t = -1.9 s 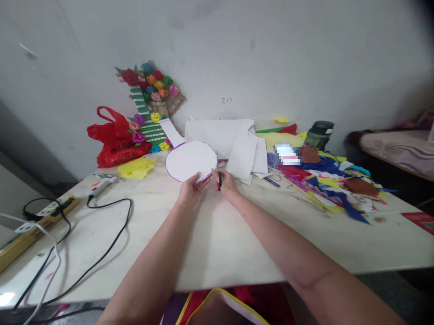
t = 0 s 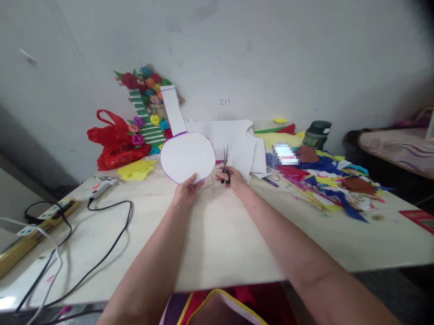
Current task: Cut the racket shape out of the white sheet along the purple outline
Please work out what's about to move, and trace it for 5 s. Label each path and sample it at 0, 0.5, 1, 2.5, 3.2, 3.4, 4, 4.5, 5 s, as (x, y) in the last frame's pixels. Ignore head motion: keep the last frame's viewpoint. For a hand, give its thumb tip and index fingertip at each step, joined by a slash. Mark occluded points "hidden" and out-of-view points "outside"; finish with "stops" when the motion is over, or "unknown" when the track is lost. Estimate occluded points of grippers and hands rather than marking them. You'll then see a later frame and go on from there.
white racket-shaped cutout with purple outline: (188, 158) (199, 159) (203, 165) (197, 163) (206, 174) (203, 169) (199, 169) (198, 169) (195, 165)
black-handled scissors: (226, 167) (226, 167) (232, 165) (227, 166) (237, 163) (235, 163) (229, 168) (235, 164) (226, 167)
left hand: (196, 177)/(192, 167) (203, 175)/(203, 169) (187, 172)/(188, 172) (185, 173)/(183, 168) (188, 175)/(191, 173) (187, 175)/(187, 171) (181, 172)/(182, 169) stops
right hand: (217, 173)/(220, 169) (216, 170)/(221, 170) (224, 168)/(227, 166) (218, 170)/(221, 170) (229, 167)/(233, 163) (226, 168)/(229, 165) (223, 172)/(224, 170) (230, 163)/(229, 165) (216, 173)/(219, 169)

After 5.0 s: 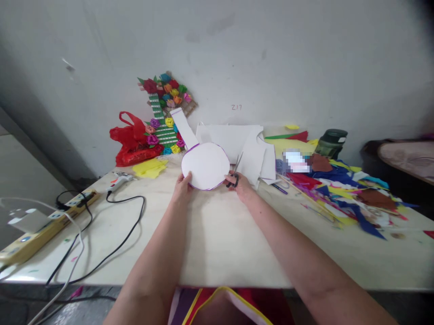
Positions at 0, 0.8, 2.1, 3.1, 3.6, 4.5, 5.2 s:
white racket-shaped cutout with purple outline: (205, 166) (215, 167) (220, 160) (217, 156) (216, 157) (212, 152) (232, 151)
black-handled scissors: (235, 171) (242, 168) (245, 168) (238, 169) (236, 170) (236, 170) (249, 169)
left hand: (191, 173)/(190, 170) (200, 175)/(200, 174) (217, 177)/(228, 181) (216, 175)/(217, 178) (220, 178)/(221, 176) (213, 176)/(214, 170) (214, 177)/(216, 167)
right hand: (225, 176)/(228, 172) (233, 172)/(237, 168) (234, 170)/(239, 170) (228, 171)/(231, 171) (228, 174)/(230, 174) (229, 170)/(229, 170) (240, 167)/(242, 167)

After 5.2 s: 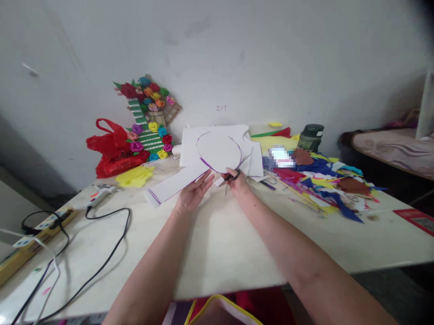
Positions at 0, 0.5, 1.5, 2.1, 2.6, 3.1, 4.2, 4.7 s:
white racket-shaped cutout with purple outline: (218, 153) (197, 161) (198, 168) (189, 164) (189, 164) (188, 164) (190, 164) (191, 165)
black-handled scissors: (237, 169) (223, 174) (226, 171) (218, 178) (212, 181) (225, 174) (216, 177) (216, 177)
left hand: (201, 181)/(203, 170) (193, 177)/(193, 174) (195, 180)/(190, 172) (194, 179)/(190, 172) (194, 179)/(191, 173) (193, 179)/(189, 172) (197, 179)/(195, 173) (198, 179)/(194, 172)
right hand: (228, 168)/(230, 168) (216, 172)/(217, 174) (216, 176)/(221, 173) (212, 174)/(215, 177) (207, 179)/(207, 183) (217, 173)/(217, 177) (210, 176)/(211, 183) (210, 176)/(211, 183)

